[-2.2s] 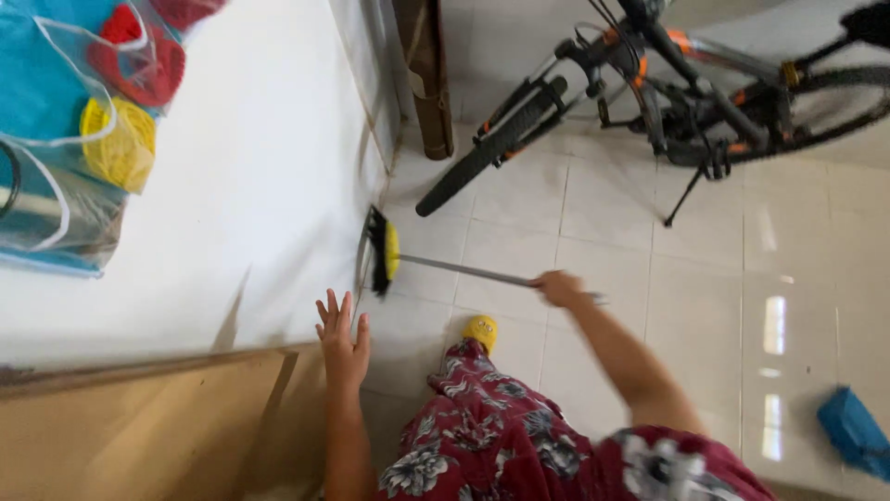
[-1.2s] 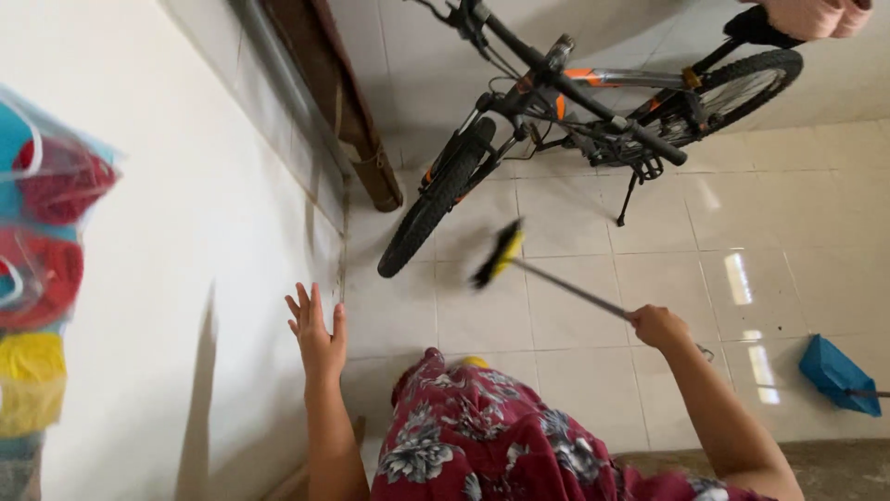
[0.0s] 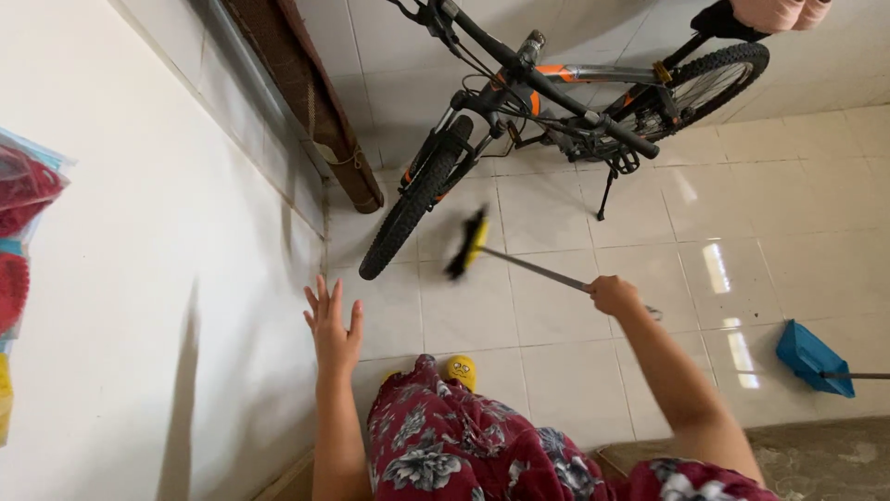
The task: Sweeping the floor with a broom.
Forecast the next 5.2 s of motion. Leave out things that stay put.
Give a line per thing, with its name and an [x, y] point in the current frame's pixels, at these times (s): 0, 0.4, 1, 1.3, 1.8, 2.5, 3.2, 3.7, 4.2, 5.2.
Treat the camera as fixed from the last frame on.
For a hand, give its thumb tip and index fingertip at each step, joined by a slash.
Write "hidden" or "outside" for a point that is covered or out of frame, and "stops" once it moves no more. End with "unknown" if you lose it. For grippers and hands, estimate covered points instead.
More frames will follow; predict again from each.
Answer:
broom with yellow head, black bristles and gray handle: [528, 266] [407, 315] [526, 264] [526, 286] [398, 354] [307, 230] [315, 329] [306, 300] [318, 275] [461, 315]
left hand: [361, 302]/[340, 279] [355, 299]/[332, 279] [331, 307]/[310, 289] [331, 304]/[314, 283] [293, 343]/[276, 324] [238, 385]/[224, 366] [261, 375]/[250, 354] [261, 371]/[249, 350] [253, 374]/[243, 353] [276, 340]/[263, 321]
right hand: [593, 298]/[585, 293] [486, 316]/[478, 314] [587, 282]/[583, 278] [591, 331]/[591, 331] [501, 411]/[496, 402] [341, 272]/[341, 269] [360, 364]/[362, 355] [345, 352]/[347, 336] [337, 315]/[340, 306] [526, 349]/[514, 337]

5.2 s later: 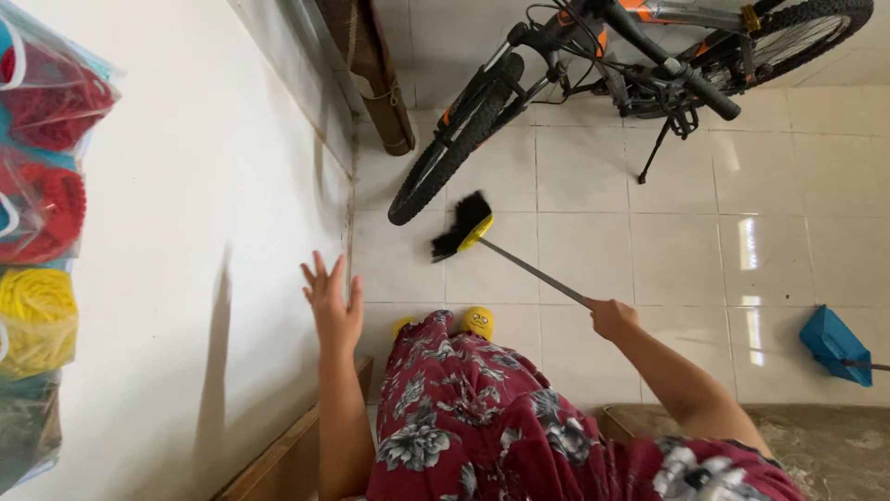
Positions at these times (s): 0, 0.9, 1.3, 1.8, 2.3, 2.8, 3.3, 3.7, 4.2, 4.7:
broom with yellow head, black bristles and gray handle: [528, 267] [446, 243] [574, 228] [483, 252] [592, 263] [474, 287] [530, 282] [625, 266] [462, 251] [535, 257]
left hand: [361, 277]/[346, 255] [370, 266]/[349, 245] [372, 263]/[350, 241] [390, 262]/[373, 237] [424, 243]/[401, 207] [433, 248]/[413, 210] [433, 249]/[413, 215] [412, 245]/[390, 213] [380, 229]/[344, 199] [380, 232]/[347, 204]
right hand: [594, 313]/[581, 298] [510, 265]/[495, 257] [623, 259]/[624, 255] [532, 291]/[530, 284] [635, 313]/[636, 312] [556, 323]/[557, 323] [598, 310]/[586, 302] [668, 302]/[668, 300] [534, 283]/[522, 274] [604, 283]/[600, 276]

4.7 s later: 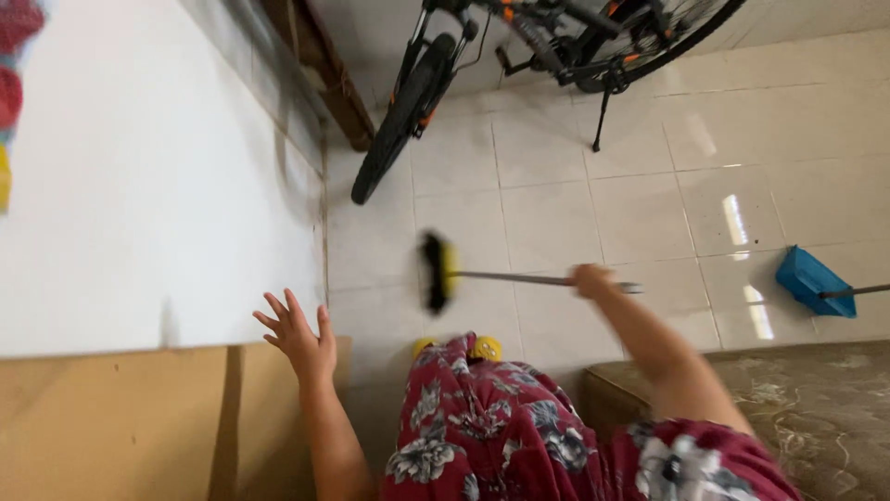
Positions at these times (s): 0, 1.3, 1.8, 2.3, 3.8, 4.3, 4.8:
broom with yellow head, black bristles and gray handle: [508, 277] [420, 318] [566, 214] [445, 249] [404, 239] [517, 200] [587, 161]
left hand: [323, 307]/[285, 288] [330, 282]/[288, 261] [332, 280]/[292, 259] [345, 271]/[307, 246] [367, 231]/[331, 210] [368, 207]/[332, 186] [363, 167]/[334, 137]
right hand: [580, 289]/[576, 282] [484, 315]/[483, 312] [604, 253]/[604, 253] [519, 281]/[502, 269] [469, 220]/[466, 222] [597, 212]/[592, 210] [639, 199]/[639, 200]

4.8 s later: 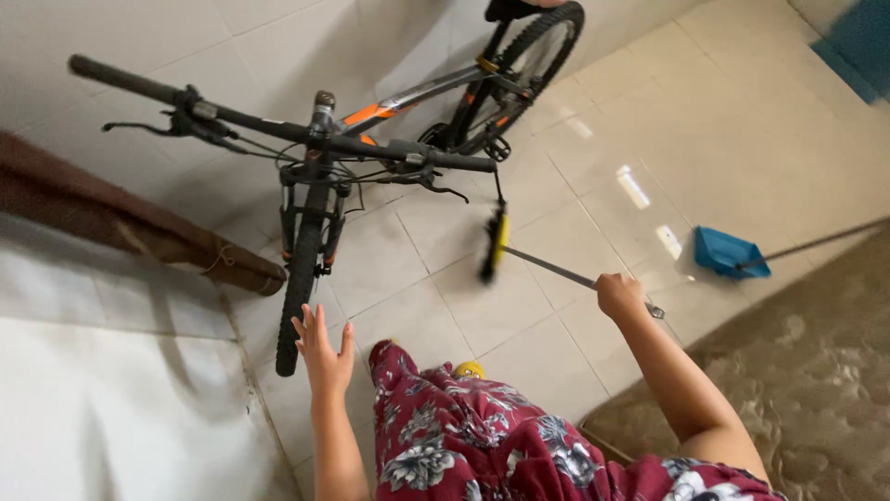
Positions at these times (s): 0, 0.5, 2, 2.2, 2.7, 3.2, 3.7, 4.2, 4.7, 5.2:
broom with yellow head, black bristles and gray handle: [548, 266] [422, 312] [444, 317] [538, 317] [501, 312] [442, 318] [505, 359] [470, 261] [495, 336] [490, 252]
left hand: [351, 324]/[318, 302] [370, 298]/[346, 268] [384, 316]/[361, 285] [376, 321]/[350, 295] [369, 344]/[341, 321] [369, 336]/[341, 307] [373, 320]/[345, 296] [368, 332]/[340, 305] [372, 309]/[346, 282] [365, 322]/[342, 297]
right hand: [604, 289]/[604, 289] [485, 342]/[477, 333] [503, 346]/[497, 342] [606, 358]/[598, 349] [568, 364]/[553, 349] [495, 366]/[483, 355] [569, 439]/[586, 456] [495, 309]/[490, 299] [531, 419]/[544, 414] [496, 306]/[508, 312]

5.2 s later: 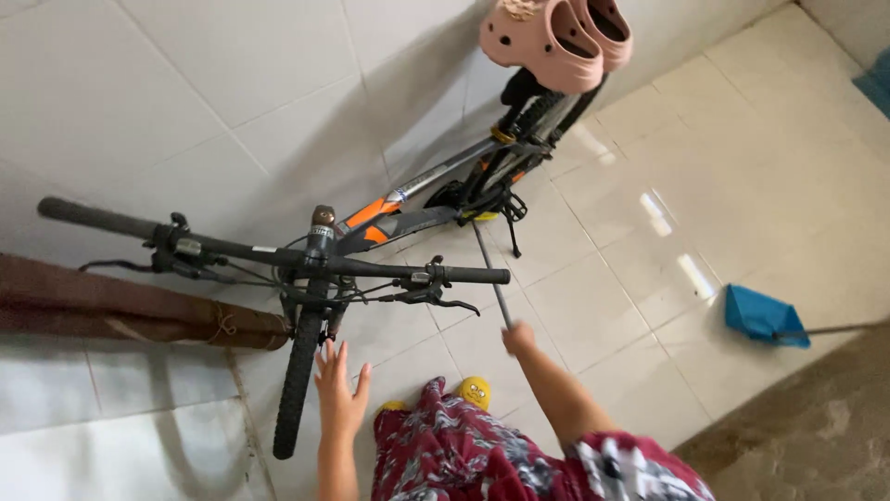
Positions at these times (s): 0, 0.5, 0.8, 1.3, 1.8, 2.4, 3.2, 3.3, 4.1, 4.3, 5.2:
broom with yellow head, black bristles and gray handle: [491, 271] [498, 271] [529, 299] [515, 253] [458, 217] [580, 246] [413, 314] [422, 320] [519, 374] [441, 431] [609, 299]
left hand: [370, 365]/[345, 340] [376, 336]/[354, 307] [390, 277]/[371, 243] [396, 246]/[379, 214] [392, 249]/[376, 218] [408, 257]/[394, 225] [398, 273]/[386, 244] [394, 284]/[380, 254] [395, 370]/[367, 338] [390, 413]/[360, 379] [430, 331]/[406, 301]
right hand: [499, 327]/[511, 331] [527, 321]/[525, 314] [577, 376]/[570, 359] [565, 328]/[563, 318] [488, 251]/[488, 249] [624, 299]/[618, 294] [469, 334]/[460, 328] [490, 344]/[482, 342] [617, 389]/[601, 385] [543, 442]/[525, 436] [660, 329]/[661, 330]

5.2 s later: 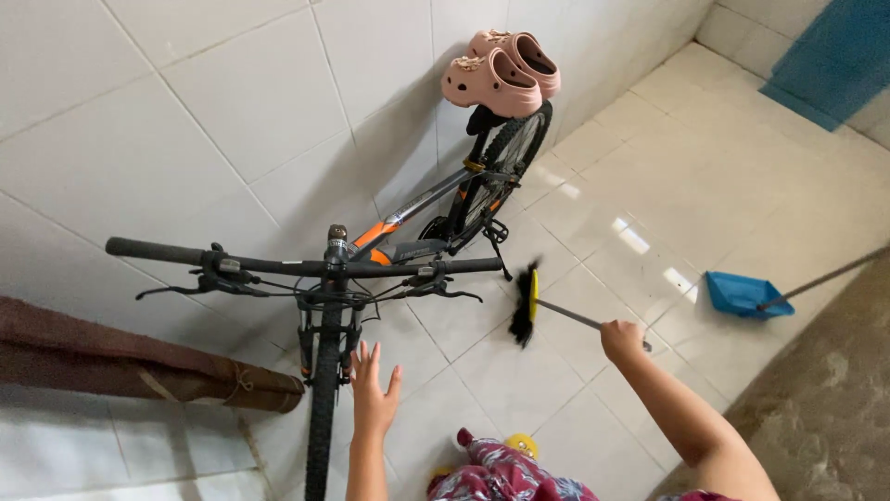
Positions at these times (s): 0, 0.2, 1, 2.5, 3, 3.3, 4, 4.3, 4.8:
broom with yellow head, black bristles and gray handle: [567, 315] [540, 331] [493, 321] [524, 305] [515, 283] [447, 330] [545, 262] [530, 256] [485, 322]
left hand: [400, 369]/[377, 344] [399, 380]/[376, 354] [395, 325]/[375, 299] [390, 309]/[371, 283] [395, 304]/[376, 276] [401, 305]/[384, 275] [421, 303]/[408, 270] [449, 271]/[438, 232] [545, 276]/[548, 234]
right hand: [614, 338]/[616, 339] [614, 356]/[607, 355] [565, 339]/[553, 330] [592, 321]/[588, 318] [588, 317]/[583, 318] [520, 337]/[515, 337] [582, 287]/[583, 289] [594, 301]/[583, 296] [542, 347]/[542, 344]

